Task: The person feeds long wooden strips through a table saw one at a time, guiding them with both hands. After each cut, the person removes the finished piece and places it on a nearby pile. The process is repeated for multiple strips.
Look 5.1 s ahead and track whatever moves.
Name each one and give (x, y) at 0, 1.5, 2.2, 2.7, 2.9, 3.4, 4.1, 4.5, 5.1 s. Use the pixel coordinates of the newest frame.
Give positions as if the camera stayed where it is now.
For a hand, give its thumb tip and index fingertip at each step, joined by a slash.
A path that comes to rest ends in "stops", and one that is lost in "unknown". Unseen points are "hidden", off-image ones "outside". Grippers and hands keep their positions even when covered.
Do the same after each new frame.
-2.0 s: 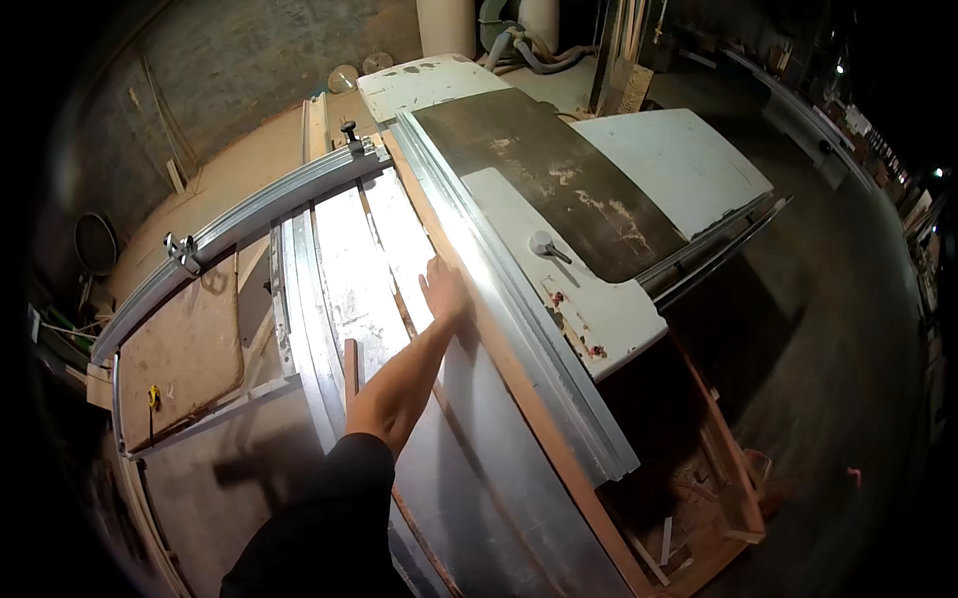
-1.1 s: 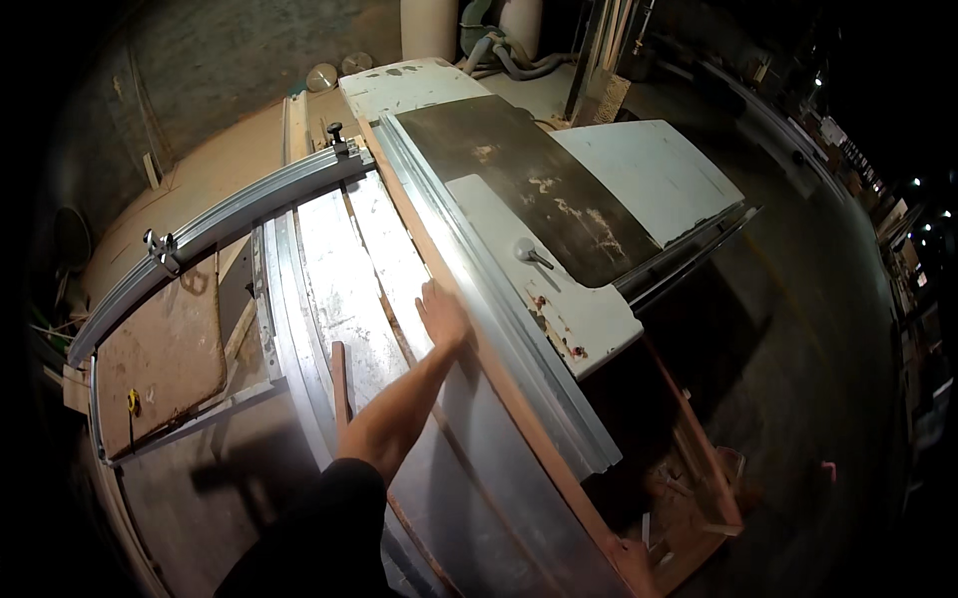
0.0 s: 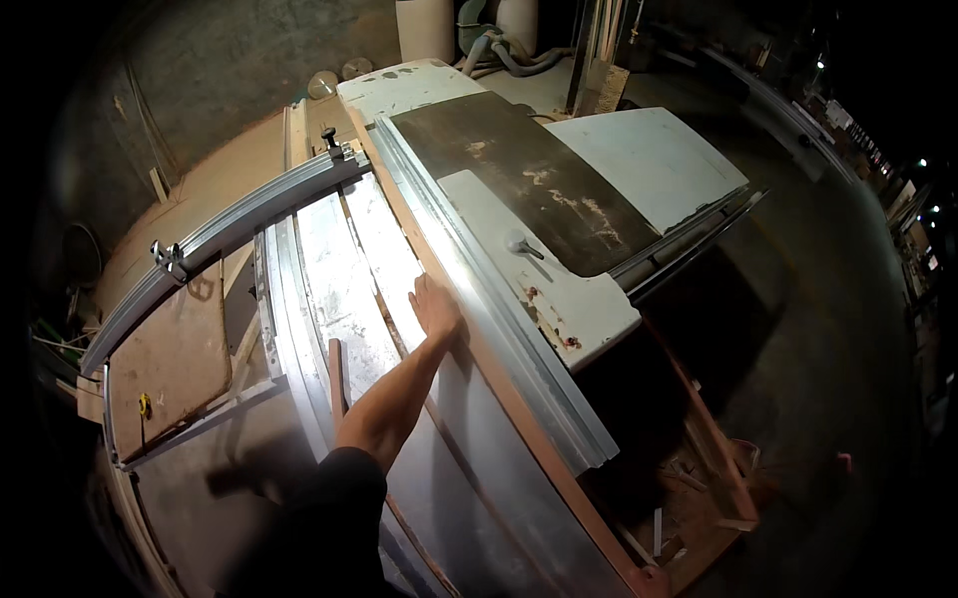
long wooden strip: (467, 326) (457, 319) (462, 307) (479, 343) (485, 349) (475, 337) (464, 319) (444, 275) (447, 275)
left hand: (443, 294)/(439, 285) (446, 296)/(439, 287) (466, 318)/(454, 303) (460, 309)/(452, 297) (457, 309)/(450, 295) (441, 290)/(436, 279) (453, 300)/(452, 293) (447, 288)/(435, 271) (451, 288)/(440, 270)
right hand: (637, 571)/(637, 578) outside (609, 543)/(621, 553) (627, 573)/(630, 581) (642, 595)/outside (632, 584)/(631, 593) (602, 545)/(607, 550) (585, 517)/(592, 526) (561, 477)/(572, 497)

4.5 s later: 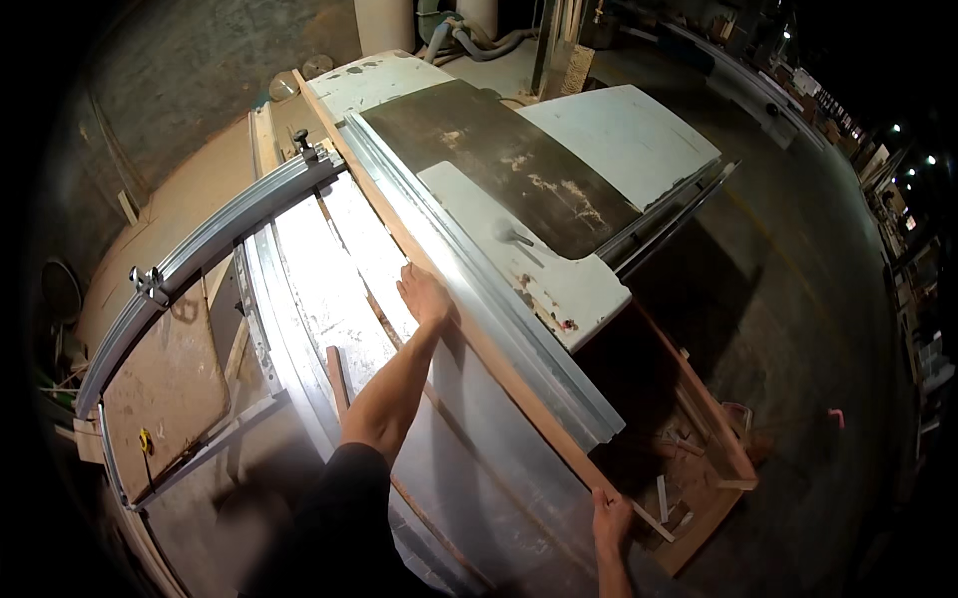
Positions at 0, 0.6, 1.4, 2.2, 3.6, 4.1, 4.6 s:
long wooden strip: (430, 274) (433, 273) (400, 219) (392, 176) hidden hidden hidden
left hand: (431, 286)/(417, 270) (436, 285)/(422, 268) (432, 273)/(419, 258) (424, 216)/(409, 208) unknown
right hand: (597, 492)/(605, 500) (571, 457)/(583, 475) (547, 420)/(556, 430) (585, 378)/(589, 375) outside unknown

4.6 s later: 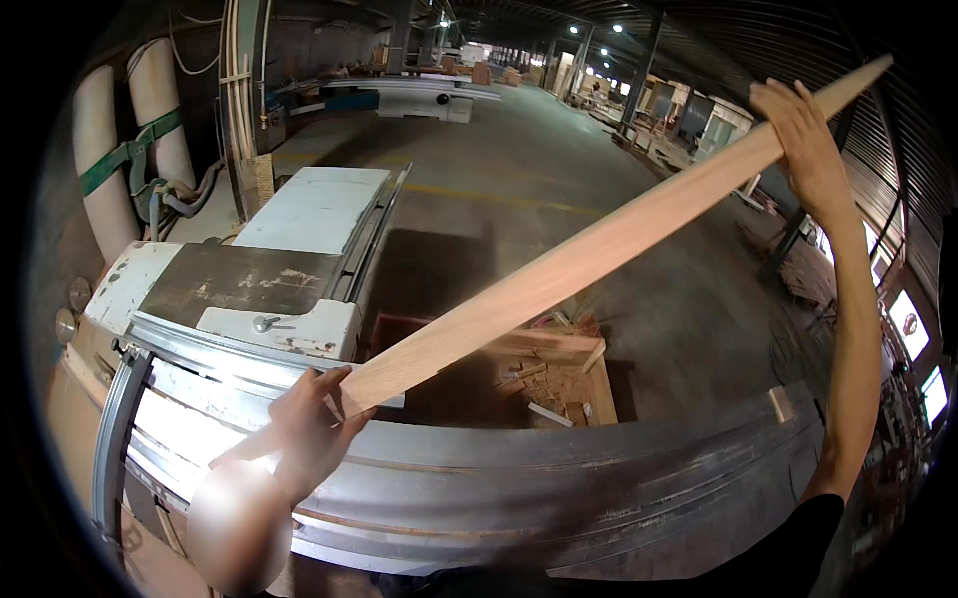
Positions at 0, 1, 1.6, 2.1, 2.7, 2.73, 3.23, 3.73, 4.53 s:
long wooden strip: (599, 251) (404, 426) (371, 414) (369, 424) (341, 410) (340, 409) (338, 406) (334, 405) (317, 405)
left hand: (364, 408)/(343, 370) (289, 397)/(264, 408) (267, 387)/(252, 394) (258, 389)/(243, 395) (241, 382)/(229, 388) stops
right hand: (781, 146)/(761, 103) (591, 439)/(601, 423) (543, 438)/(550, 423) (590, 438)/(599, 431) (562, 421)/(567, 423) (560, 422)/(566, 423) (534, 417)/(548, 421) (506, 418)/(522, 424) (544, 418)/(546, 420)

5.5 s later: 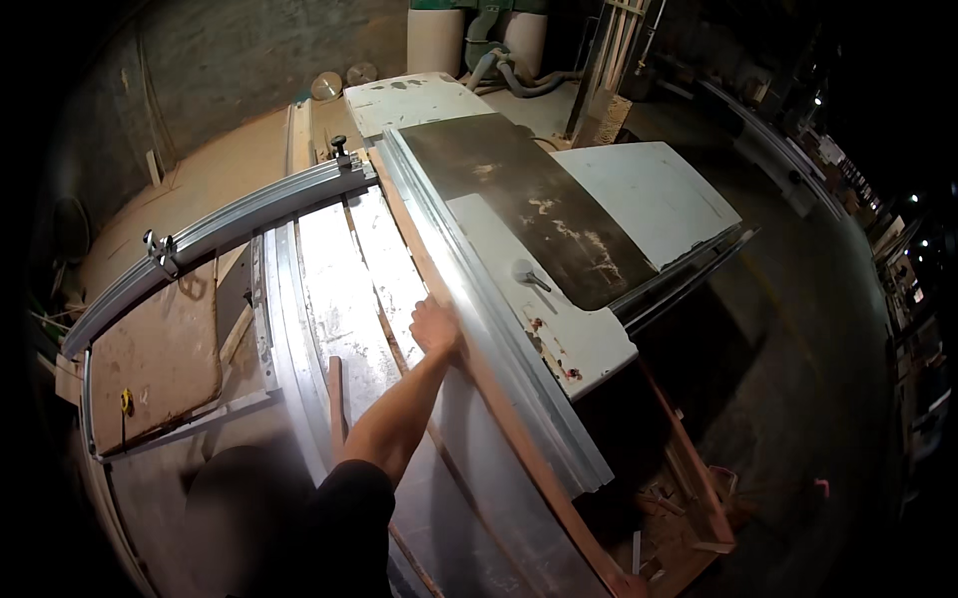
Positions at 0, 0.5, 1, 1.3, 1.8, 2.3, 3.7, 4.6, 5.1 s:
long wooden strip: (486, 386) (485, 379) (486, 386) (479, 373) (475, 369) (472, 361) (456, 320) (717, 531) outside
left hand: (450, 305)/(434, 302) (458, 321)/(445, 318) (458, 318)/(439, 312) (446, 302)/(431, 298) (448, 304)/(432, 298) (448, 309)/(434, 306) (439, 271)/(423, 259) outside unknown
right hand: (615, 579)/(615, 583) (601, 567)/(611, 575) outside outside (624, 591)/(619, 597) (618, 583)/(617, 587) (616, 577)/(619, 576) outside unknown

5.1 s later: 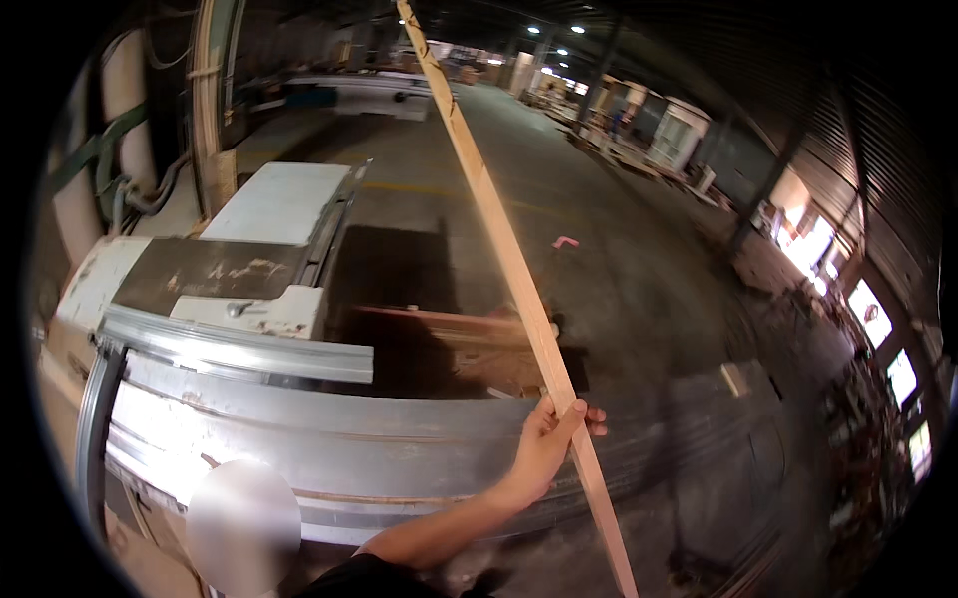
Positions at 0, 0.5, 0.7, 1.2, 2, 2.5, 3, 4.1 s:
long wooden strip: (551, 366) (624, 529) outside outside outside outside outside outside
left hand: (579, 402)/(583, 408) (704, 517)/(701, 519) (746, 538)/(743, 543) (783, 566)/(778, 576) outside (727, 595)/outside (691, 589)/(684, 591) outside

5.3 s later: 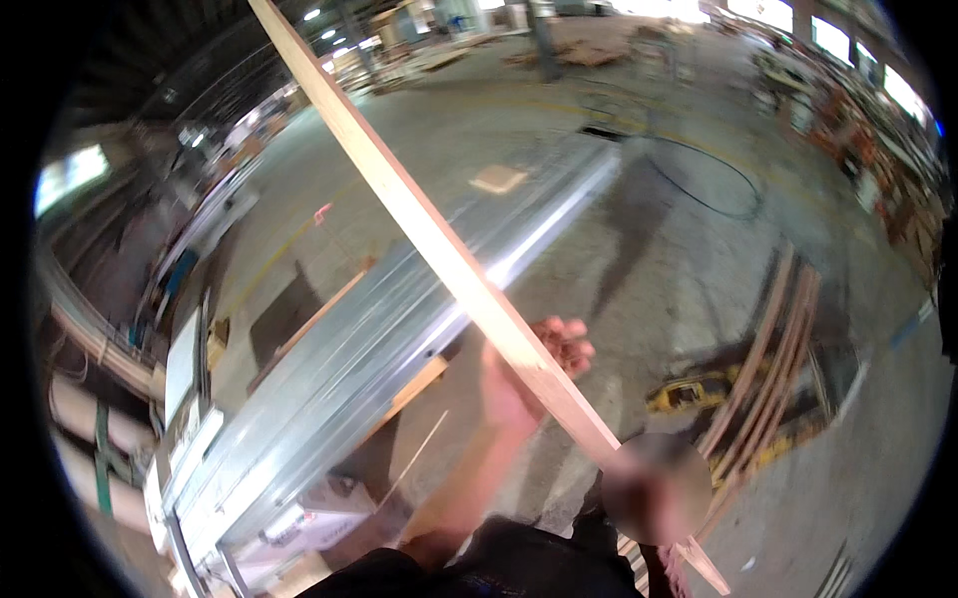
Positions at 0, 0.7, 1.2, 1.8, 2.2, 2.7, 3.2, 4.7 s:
long wooden strip: (501, 321) (213, 408) (182, 425) (217, 444) (222, 435) (207, 434) (207, 425) (197, 437)
left hand: (481, 324)/(547, 331) (227, 416)/(244, 411) (188, 449)/(198, 441) (218, 452)/(220, 469) (217, 451)/(216, 465) (206, 458)/(204, 471) (206, 462)/(207, 470) (202, 467)/(205, 474)
right hand: (617, 494)/(638, 480) (332, 434)/(336, 410) (350, 361)/(349, 352) (329, 339)/(330, 327) (350, 337)/(354, 327) (289, 350)/(296, 343) (284, 353)/(291, 346) (273, 376)/(282, 372)

